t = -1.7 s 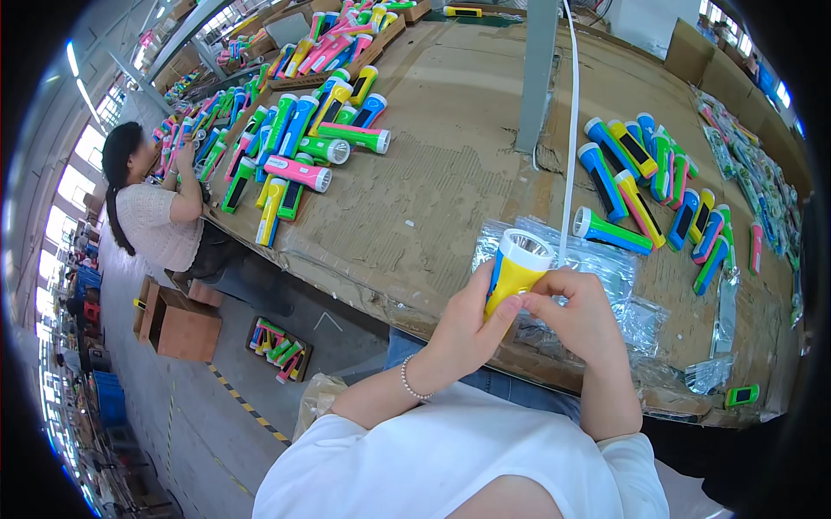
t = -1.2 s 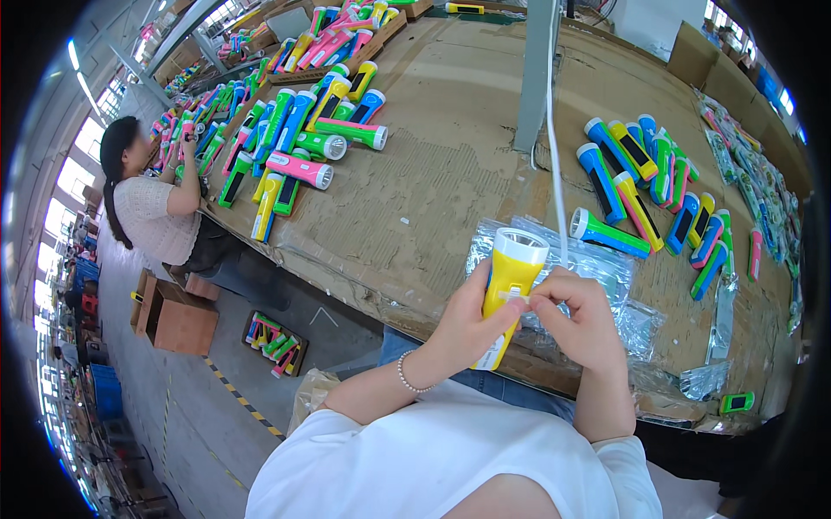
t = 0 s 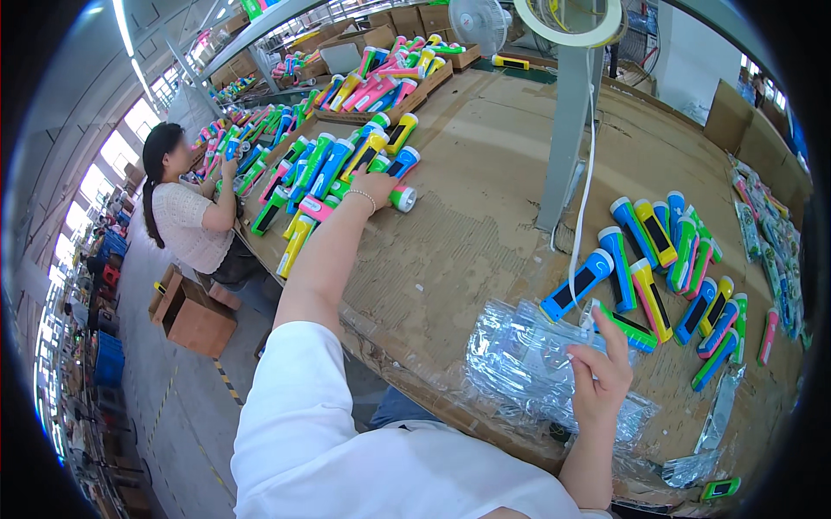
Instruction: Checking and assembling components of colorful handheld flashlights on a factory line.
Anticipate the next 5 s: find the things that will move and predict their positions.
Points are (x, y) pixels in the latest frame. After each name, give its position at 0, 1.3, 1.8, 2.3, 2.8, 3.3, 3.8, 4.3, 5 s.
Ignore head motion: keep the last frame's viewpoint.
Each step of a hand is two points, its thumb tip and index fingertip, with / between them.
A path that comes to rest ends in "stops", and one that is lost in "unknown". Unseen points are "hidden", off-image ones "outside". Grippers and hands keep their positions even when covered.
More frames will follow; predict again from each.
green and pink flashlight: (387, 192) (479, 375) (498, 358) (526, 249) (565, 262) stops
white tape strip: (586, 201) (571, 231) (596, 219) (648, 187) (636, 187) (563, 184) (538, 186) (590, 170) (607, 170)
yellow and blue flashlight: (295, 247) (295, 247) (295, 247) (295, 247) (295, 247) (295, 247) (295, 247) (336, 260) (317, 263)
green flashlight with white head: (269, 210) (269, 210) (269, 210) (269, 210) (269, 210) (269, 210) (284, 204) (353, 201) (347, 208)
pink flashlight with solar panel: hidden hidden hidden hidden (263, 178) (279, 176) (287, 179) (357, 173) (360, 174)
left hand: (387, 204)/(386, 191) (487, 384)/(492, 347) (505, 375)/(492, 332) (538, 271)/(516, 235) (441, 254)/(440, 224) (273, 179)/(272, 183) (292, 165)/(295, 162) (360, 160)/(364, 165) (405, 329)/(425, 300)
right hand: (572, 353)/(575, 347) (496, 389)/(515, 381) (522, 370)/(524, 364) (629, 344)/(633, 338) (599, 335)/(599, 327) (425, 302)/(422, 297) (448, 271)/(438, 254) (475, 277)/(466, 249) (574, 302)/(573, 288)

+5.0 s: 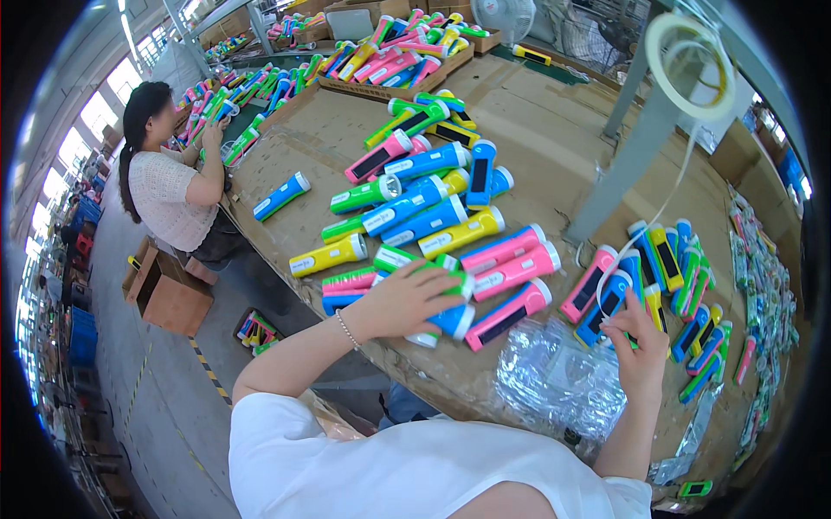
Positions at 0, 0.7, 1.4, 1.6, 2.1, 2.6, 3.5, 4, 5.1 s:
white tape strip: (660, 214) (657, 250) (647, 265) (652, 269) (655, 275) (645, 263) (668, 256) (575, 249) (617, 246)
blue and green flashlight: hidden (537, 390) (579, 403) (577, 405) (580, 399) (564, 404) (673, 310) stops
blue and pink flashlight: (508, 315) (508, 315) (508, 315) (508, 315) (508, 315) (508, 315) (508, 315) (416, 322) (528, 380)
green and blue flashlight: (423, 270) (448, 286) stops
blue and pink flashlight: (353, 298) (372, 299) stops
green and pink flashlight: (351, 279) (372, 286) stops
left hand: (433, 337)/(459, 309) (525, 378)/(540, 354) (563, 429)/(566, 372) (564, 426)/(561, 373) (565, 415)/(559, 369) (553, 405)/(558, 369) (558, 306)/(561, 272) (400, 299)/(400, 281) (522, 385)/(530, 351)
right hand: (610, 328)/(612, 317) (623, 408)/(644, 386) (572, 417)/(591, 416) (569, 418)/(581, 414) (575, 413)/(581, 407) (572, 410)/(577, 407) (643, 384)/(649, 374) (493, 427)/(493, 414) (545, 388)/(565, 377)

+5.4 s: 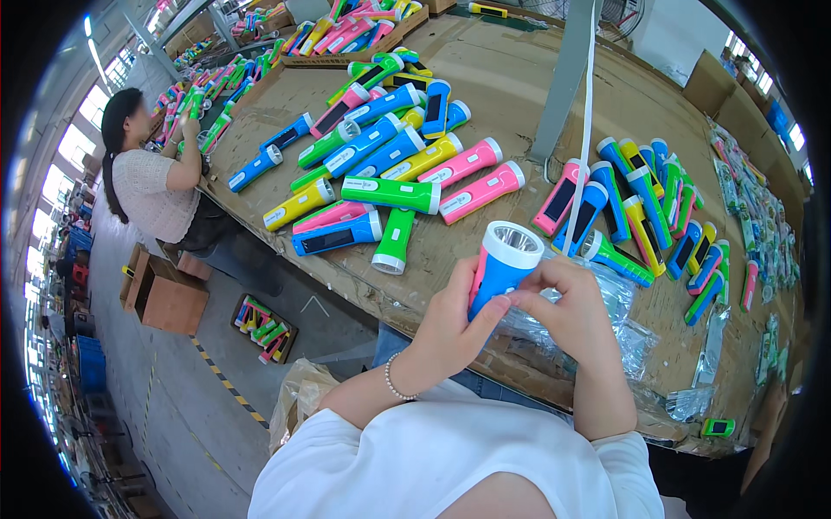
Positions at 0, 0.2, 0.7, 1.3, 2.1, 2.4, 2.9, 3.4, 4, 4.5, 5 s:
white tape strip: (587, 136) (566, 132) (600, 119) (578, 134) (585, 129) (574, 132) (592, 125) (549, 165) (582, 112) (599, 123) (593, 135)
blue and pink flashlight: (499, 275) (502, 292) (547, 270) (670, 371) stops
pink and yellow flashlight: (482, 192) (482, 192) (482, 192) (472, 183) (498, 285) (500, 286) (557, 303) (652, 231) stops
green and blue flashlight: (391, 193) (391, 193) (391, 193) (391, 193) (391, 193) (391, 193) (391, 193) (391, 193) (433, 249) (486, 278) (496, 280)
left hand: (500, 299)/(491, 260) (501, 294)/(506, 269) (550, 289)/(543, 263) (483, 189)/(463, 167) (497, 282)/(494, 258) (502, 285)/(498, 260) (558, 324)/(552, 288) (482, 212)/(502, 195) (426, 235)/(442, 216) (496, 293)/(487, 242) (491, 281)/(495, 249)
right hand: (514, 293)/(531, 286) (519, 308)/(524, 301) (607, 253)/(606, 244) (616, 278)/(639, 233) (519, 288)/(536, 281) (525, 295)/(527, 289) (609, 255)/(609, 247) (618, 285)/(630, 257) (535, 274)/(531, 248) (502, 277)/(519, 265) (513, 291)/(521, 285)

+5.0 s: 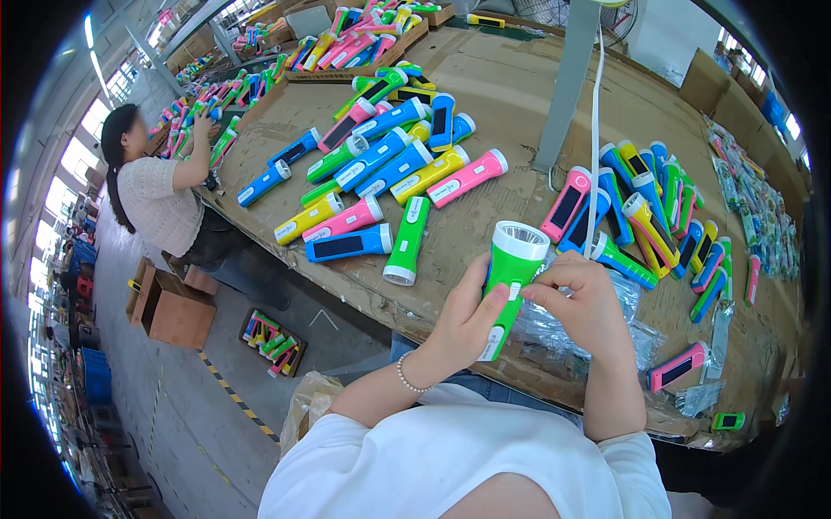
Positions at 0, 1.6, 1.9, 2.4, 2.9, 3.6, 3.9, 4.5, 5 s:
white tape strip: (595, 143) (582, 121) (582, 120) (604, 130) (623, 132) (621, 108) (539, 141) (570, 117) (584, 131)
green and blue flashlight: (508, 285) (616, 203) stops
green and blue flashlight: (406, 240) (479, 246) (497, 275) (505, 271) (541, 342) (596, 252) stops
blue and pink flashlight: (349, 244) (349, 244) (349, 244) (349, 244) (349, 244) (349, 244) (356, 241) (429, 261) (517, 275)
left hand: (503, 287)/(506, 256) (494, 269)/(492, 232) (510, 292)/(505, 232) (508, 276)/(501, 232) (548, 342)/(552, 305) (519, 245)/(519, 204) (345, 242)/(341, 220) (415, 262)/(436, 232) (521, 294)/(508, 249)
right hand: (525, 296)/(532, 289) (541, 275)/(544, 256) (516, 270)/(526, 254) (524, 281)/(535, 275) (573, 256)/(572, 251) (595, 283)/(601, 263) (450, 320)/(449, 308) (497, 278)/(487, 210) (537, 278)/(544, 250)

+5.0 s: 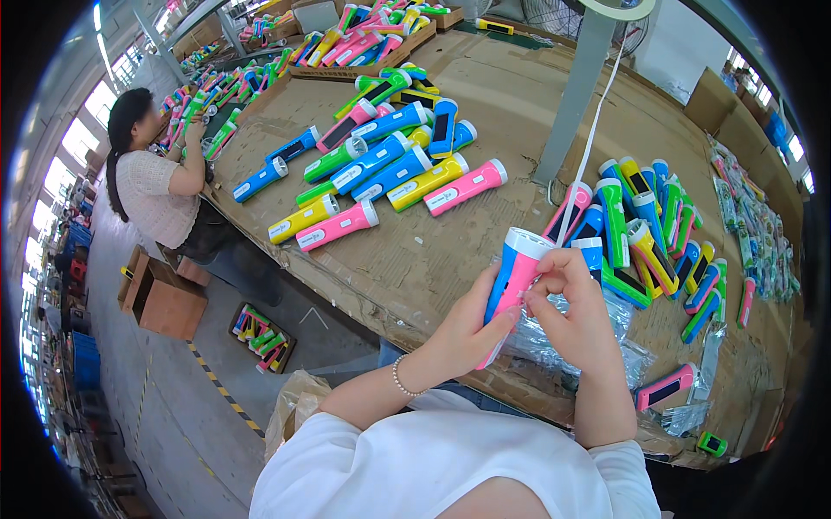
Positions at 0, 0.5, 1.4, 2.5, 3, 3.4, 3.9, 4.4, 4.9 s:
white tape strip: (588, 149) (589, 155) (619, 158) (589, 132) (593, 138) (598, 139) (585, 147) (620, 153) (625, 159)
blue and pink flashlight: (510, 292) (513, 289) (531, 245) (542, 201) stops
blue and pink flashlight: (465, 187) (465, 187) (465, 187) (440, 282) (469, 280) (480, 285) (486, 292) (506, 292) (540, 284)
left hand: (513, 311)/(503, 264) (517, 303)/(509, 271) (553, 250)/(543, 220) (465, 294)/(448, 256) (473, 302)/(446, 238) (471, 299)/(463, 243) (473, 292)/(472, 244) (522, 310)/(485, 239) (547, 321)/(542, 269)
right hand: (530, 296)/(539, 269) (523, 306)/(534, 302) (621, 287)/(623, 264) (485, 306)/(488, 294) (487, 294)/(491, 297) (497, 290)/(500, 301) (504, 301)/(513, 298) (526, 302)/(530, 296) (564, 299)/(563, 294)

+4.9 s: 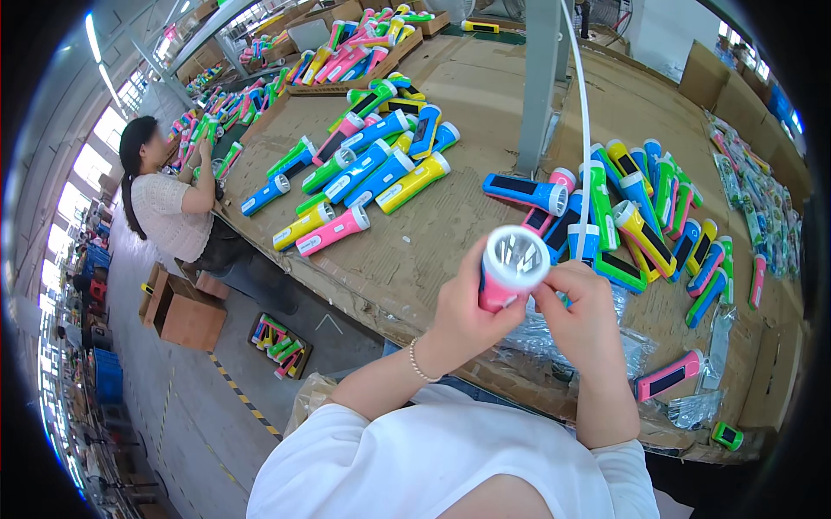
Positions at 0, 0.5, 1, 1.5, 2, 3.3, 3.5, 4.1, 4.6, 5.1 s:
white tape strip: (586, 136) (581, 144) (610, 116) (549, 145) (474, 138) (557, 147) (577, 130) (579, 128) (515, 181) (531, 130)
blue and pink flashlight: (509, 270) (568, 212) (625, 215) stops
yellow and green flashlight: (413, 183) (413, 183) (421, 175) (376, 201) (418, 278) (506, 293) (543, 400) (596, 180) stops
green and pink flashlight: (332, 231) (332, 231) (332, 231) (332, 231) (332, 231) (332, 231) (332, 231) (332, 231) (342, 219) (420, 264)
left hand: (519, 306)/(509, 255) (560, 188)/(573, 182) (414, 193)/(401, 179) (383, 198)/(381, 190) (404, 273)/(414, 250) (503, 305)/(498, 278) (539, 372)/(548, 343) (407, 204)/(416, 189) (351, 247)/(336, 227) (428, 299)/(407, 244)
right hand: (536, 284)/(535, 279) (602, 261)/(615, 219) (505, 305)/(502, 289) (429, 327)/(424, 324) (478, 281)/(470, 262) (522, 309)/(522, 302) (559, 266)/(559, 261) (587, 277)/(591, 265) (419, 344)/(422, 338) (430, 276)/(437, 248)

